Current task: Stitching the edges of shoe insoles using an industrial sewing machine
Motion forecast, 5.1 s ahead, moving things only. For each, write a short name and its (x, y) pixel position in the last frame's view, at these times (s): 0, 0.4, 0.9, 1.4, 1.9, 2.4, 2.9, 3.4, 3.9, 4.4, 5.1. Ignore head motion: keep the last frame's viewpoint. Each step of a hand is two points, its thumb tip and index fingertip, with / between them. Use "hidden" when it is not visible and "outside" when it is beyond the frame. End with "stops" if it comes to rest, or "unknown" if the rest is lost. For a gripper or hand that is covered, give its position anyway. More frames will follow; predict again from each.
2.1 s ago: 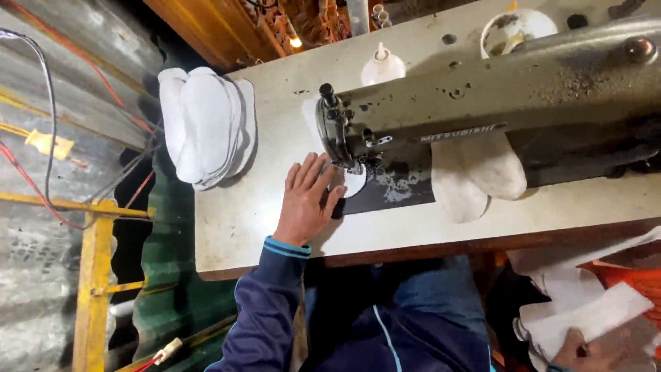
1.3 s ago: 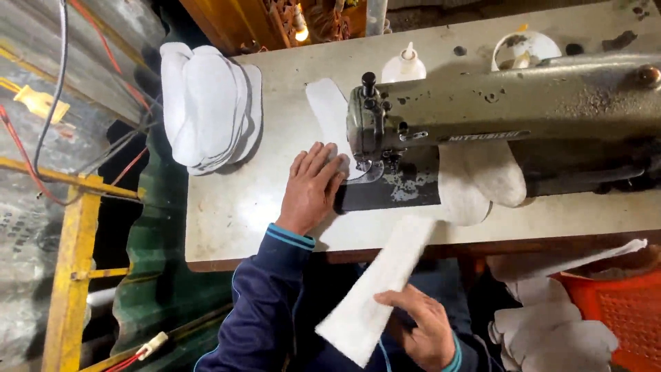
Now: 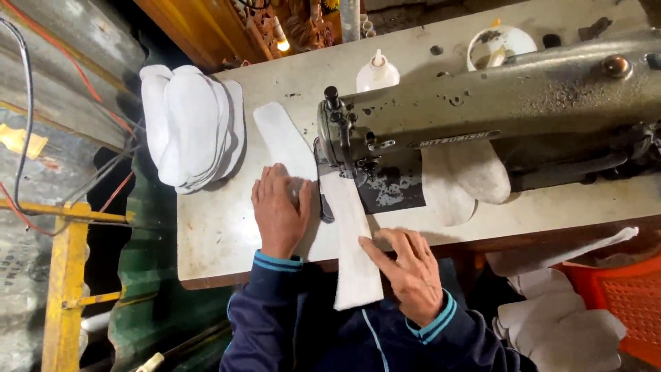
white rounded insole: (290, 151) (289, 168) (273, 182) (207, 134) stops
white square-ended fabric insole piece: (353, 240) (359, 235) (360, 227) (358, 218) (354, 212) (351, 202) (350, 195) (351, 189) (351, 183) (353, 178) (348, 165)
left hand: (309, 185)/(292, 182) (292, 210)/(279, 194) (262, 191)/(268, 184) (300, 198)/(298, 184) (356, 235)/(348, 204) (351, 233)/(345, 205) (350, 230)/(345, 203) (346, 225)/(342, 201) (343, 223)/(343, 203) (346, 206)/(341, 188) (344, 205)/(334, 173)
right hand: (397, 257)/(365, 238) (378, 233)/(357, 219) (379, 233)/(360, 217) (382, 239)/(358, 217) (380, 244)/(359, 224) (357, 257)/(354, 219) (367, 250)/(358, 216) (364, 238)/(365, 215) (360, 228)/(361, 207) (366, 223)/(369, 206) (360, 223)/(368, 197)

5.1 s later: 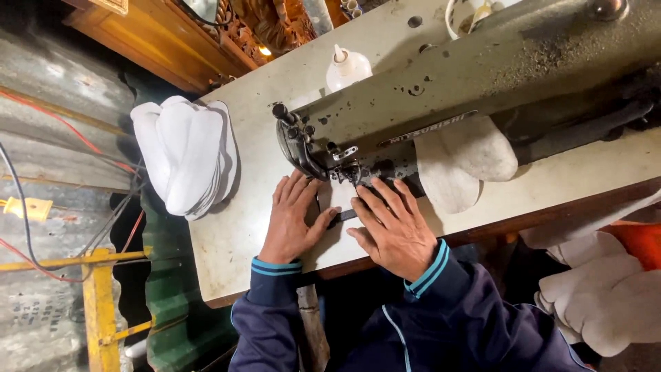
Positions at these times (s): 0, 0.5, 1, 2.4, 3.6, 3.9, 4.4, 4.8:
white square-ended fabric insole piece: (329, 170) (321, 154) (317, 143) (290, 207) (345, 228) (344, 223) (340, 210) (339, 201)
left hand: (335, 211)/(321, 178) (324, 195)/(319, 171) (319, 188)/(320, 174) (333, 215)/(316, 193) (370, 274)/(350, 239) (374, 271)/(351, 235) (373, 261)/(350, 225) (371, 252)/(347, 215)
right hand: (347, 230)/(352, 202) (344, 233)/(353, 198) (342, 234)/(352, 194) (343, 235)/(353, 197) (354, 226)/(354, 202) (356, 224)/(355, 201) (364, 221)/(356, 201) (362, 223)/(356, 202)

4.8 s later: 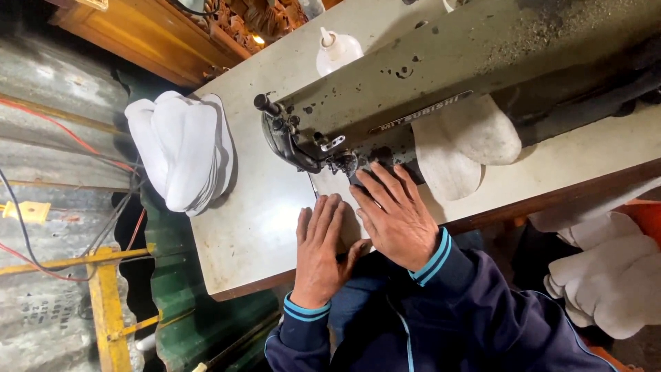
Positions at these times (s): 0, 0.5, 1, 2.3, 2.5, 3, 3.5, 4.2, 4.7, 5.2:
white square-ended fabric insole piece: (335, 189) (331, 182) (334, 178) (328, 168) (325, 162) (321, 146) (308, 126) (285, 132) (266, 189) (335, 213)
left hand: (369, 241)/(343, 203) (363, 231)/(335, 188) (356, 219)/(328, 178) (342, 195)/(322, 156) (334, 188)/(321, 154) (335, 189)/(320, 155) (326, 180)/(316, 156) (324, 178)/(310, 153) (332, 205)/(310, 180) (355, 240)/(340, 212)

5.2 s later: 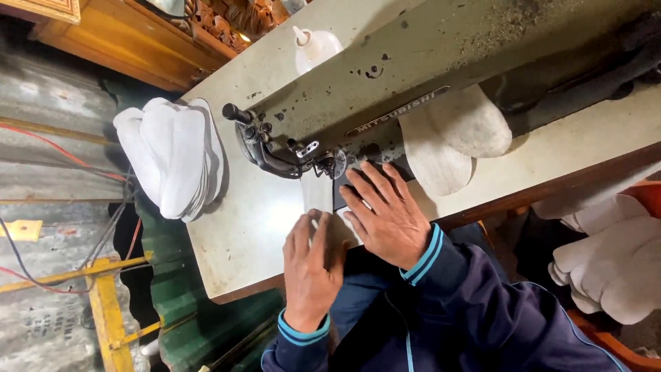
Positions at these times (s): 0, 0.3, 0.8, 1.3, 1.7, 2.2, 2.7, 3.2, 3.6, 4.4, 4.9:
white square-ended fabric insole piece: (322, 215) (337, 215) (337, 214) (331, 204) (331, 198) (328, 193) (323, 186) (322, 181) (316, 171) (305, 143) (297, 127)
left hand: (344, 241)/(326, 214) (362, 257)/(343, 228) (360, 257)/(334, 221) (353, 248)/(330, 213) (350, 243)/(326, 208) (344, 241)/(324, 207) (339, 230)/(321, 199) (334, 217)/(316, 189) (331, 210)/(312, 183) (323, 192)/(306, 171) (315, 182)/(299, 161)

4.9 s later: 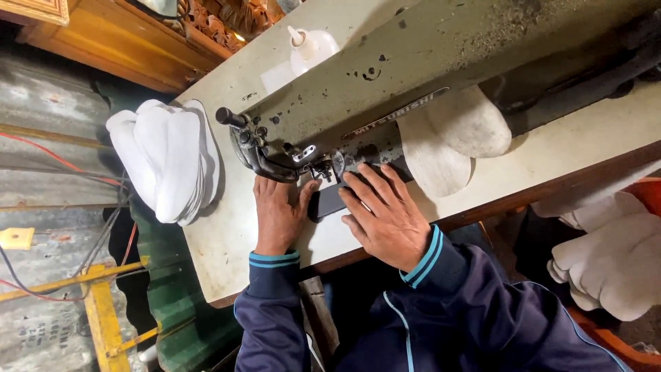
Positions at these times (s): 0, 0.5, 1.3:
white square-ended fabric insole piece: (294, 129) (288, 115) (263, 146)
left hand: (313, 185)/(297, 164) (305, 177)/(292, 159) (297, 183)/(276, 163)

